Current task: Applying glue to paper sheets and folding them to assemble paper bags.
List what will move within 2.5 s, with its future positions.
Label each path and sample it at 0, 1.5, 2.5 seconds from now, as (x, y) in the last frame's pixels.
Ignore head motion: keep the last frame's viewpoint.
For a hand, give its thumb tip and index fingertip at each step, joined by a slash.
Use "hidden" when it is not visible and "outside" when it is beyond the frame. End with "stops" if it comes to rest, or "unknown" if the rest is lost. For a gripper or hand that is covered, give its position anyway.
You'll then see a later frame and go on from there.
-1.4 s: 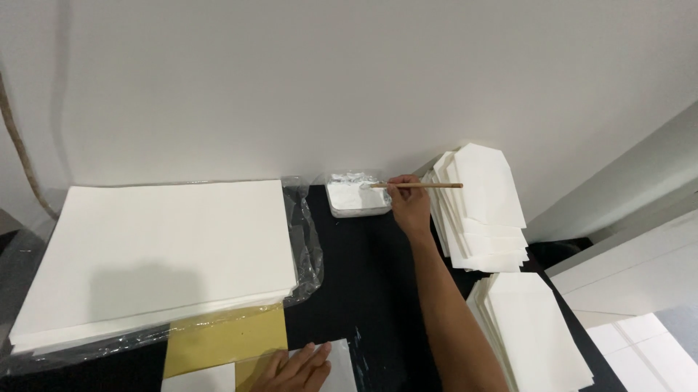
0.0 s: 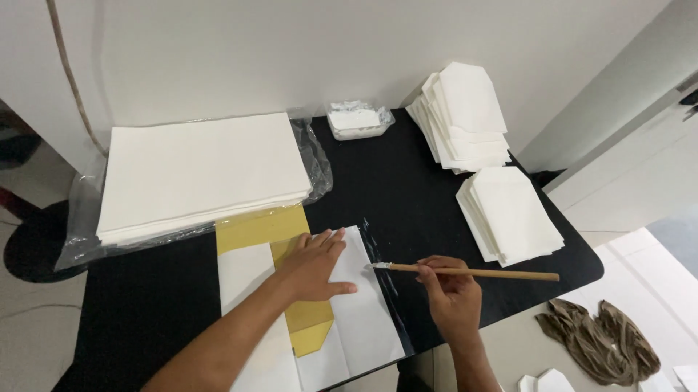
wooden-handled glue brush: (465, 271) (430, 270) (442, 274)
right hand: (422, 269)/(427, 268) (387, 267)/(391, 260) (400, 277)/(403, 277)

